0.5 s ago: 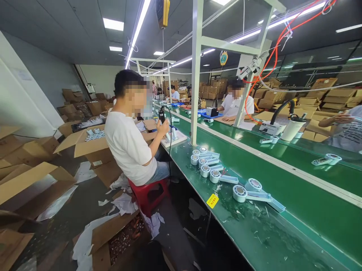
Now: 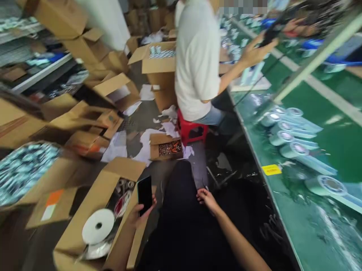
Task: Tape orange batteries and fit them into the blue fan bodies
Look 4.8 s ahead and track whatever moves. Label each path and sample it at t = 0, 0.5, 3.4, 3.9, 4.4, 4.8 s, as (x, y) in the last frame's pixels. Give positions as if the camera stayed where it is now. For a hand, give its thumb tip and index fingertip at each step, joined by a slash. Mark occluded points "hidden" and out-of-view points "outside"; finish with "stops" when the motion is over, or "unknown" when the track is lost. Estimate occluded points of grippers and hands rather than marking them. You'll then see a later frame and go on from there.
black smartphone: (145, 194) (151, 190) hidden hidden hidden hidden
small cardboard tray: hidden hidden (196, 181) (184, 169) (178, 163) (175, 162)
left hand: (148, 199)/(154, 195) (151, 194)/(156, 186) (172, 216)/(172, 199) (152, 157)/(153, 158) (178, 152)/(180, 145) (180, 148)/(182, 147)

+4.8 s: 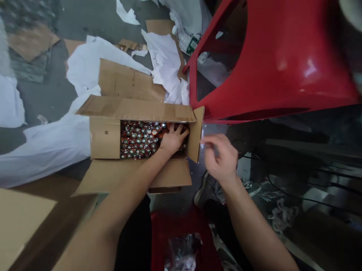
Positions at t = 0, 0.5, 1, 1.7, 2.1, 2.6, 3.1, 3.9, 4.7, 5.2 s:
handful of orange batteries: hidden hidden (174, 143) (164, 147) (174, 205) hidden hidden hidden hidden hidden
handful of orange batteries: hidden hidden hidden hidden hidden hidden hidden (163, 124) (190, 208) hidden
left hand: (179, 136)/(185, 131) (181, 137)/(183, 137) (176, 152)/(176, 152) (169, 154)/(167, 153) (172, 228)/(173, 229) unknown
right hand: (204, 145)/(194, 142) (176, 117)/(174, 115) (175, 128)/(172, 114) (168, 128)/(161, 109) (165, 126)/(162, 115) (165, 124)/(160, 116) (162, 120)/(158, 117) (166, 128)/(156, 123) (191, 221)/(183, 207) (160, 187)/(157, 181)

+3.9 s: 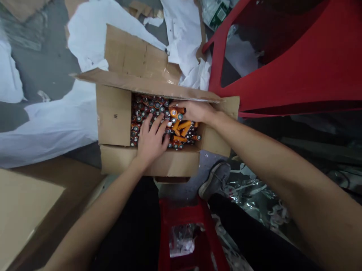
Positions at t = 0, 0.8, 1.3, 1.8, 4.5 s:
handful of orange batteries: (177, 112) (207, 207) hidden hidden hidden
left hand: (168, 135)/(169, 120) (182, 199)/(197, 161) (190, 149)/(193, 132) (194, 132)/(197, 124) (204, 206)/(213, 214)
right hand: (181, 117)/(169, 110) (208, 222)/(198, 205) (168, 179)/(165, 172) (192, 129)/(184, 130) (172, 186)/(165, 192)

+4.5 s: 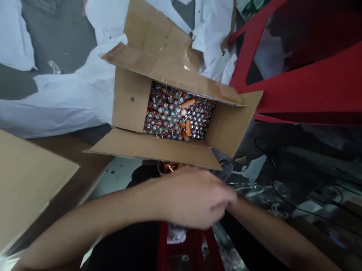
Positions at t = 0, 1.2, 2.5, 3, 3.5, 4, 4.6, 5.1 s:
handful of orange batteries: hidden (184, 122) (187, 129) (187, 129) (191, 131) (219, 169) (178, 168) hidden
left hand: (217, 200)/(224, 209) (175, 126)/(182, 107) (179, 132)/(188, 113) (184, 131)/(189, 110) (189, 130)/(199, 114) (226, 184)/(233, 172) (193, 174)/(195, 171) (190, 127)/(192, 127)
right hand: (177, 177)/(170, 182) (188, 109)/(195, 101) (188, 108)/(183, 114) (185, 111)/(182, 111) (198, 115)/(194, 112) (239, 174)/(220, 159) (191, 166)/(188, 166) unknown

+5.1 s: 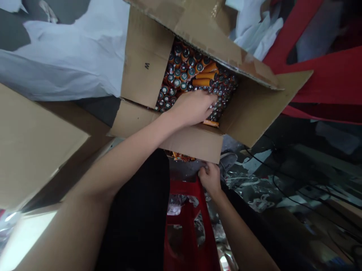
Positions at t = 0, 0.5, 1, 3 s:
handful of orange batteries: hidden hidden (197, 84) (189, 130)
left hand: (208, 109)/(209, 110) (201, 108)/(199, 111) (197, 100)/(199, 100) (186, 129)/(191, 124)

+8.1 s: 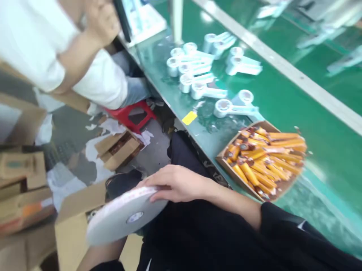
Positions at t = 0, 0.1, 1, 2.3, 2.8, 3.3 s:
white tape roll: (129, 215) (157, 193) (205, 193) (207, 194) (196, 191) (180, 172)
right hand: (149, 202)/(140, 194) (177, 192)/(168, 179) (231, 207)/(226, 211) (219, 198)/(219, 202) (223, 190)/(222, 195) (251, 185)/(247, 178)

